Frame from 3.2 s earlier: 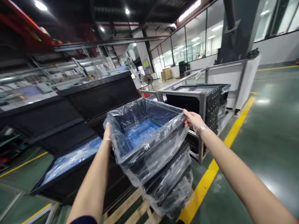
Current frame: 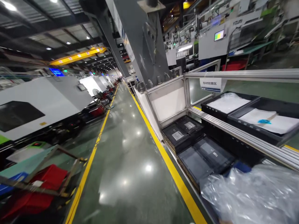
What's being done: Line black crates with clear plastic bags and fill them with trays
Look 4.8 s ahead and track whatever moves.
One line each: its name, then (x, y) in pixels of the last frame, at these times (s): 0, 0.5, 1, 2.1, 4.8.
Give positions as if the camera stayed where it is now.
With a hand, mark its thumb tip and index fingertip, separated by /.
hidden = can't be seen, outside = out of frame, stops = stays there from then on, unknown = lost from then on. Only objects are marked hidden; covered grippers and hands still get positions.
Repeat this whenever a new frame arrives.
black folding crate: (182, 131) (182, 131) (180, 129) (181, 130) (187, 123)

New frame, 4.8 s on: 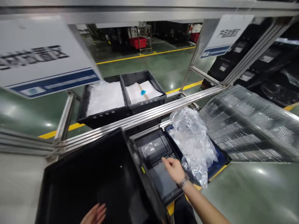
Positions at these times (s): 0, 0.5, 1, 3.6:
clear plastic bag: hidden (202, 138) (222, 129) (181, 169)
right hand: (163, 160)/(167, 172) (213, 148)/(210, 150) (236, 141)/(233, 140) (224, 198)/(209, 169)

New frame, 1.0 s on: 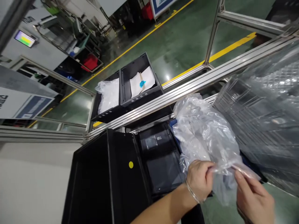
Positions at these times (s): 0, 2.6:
clear plastic bag: (213, 146) (121, 191)
left hand: (212, 172)/(217, 168) (71, 205)/(82, 196)
right hand: (230, 176)/(232, 170) outside/(140, 208)

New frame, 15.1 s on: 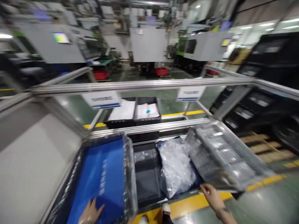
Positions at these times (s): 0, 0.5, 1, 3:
clear plastic tray: (228, 152) (246, 152) (251, 152) (109, 177)
right hand: (203, 186)/(201, 189) (242, 181)/(245, 183) (254, 174)/(259, 180) unknown

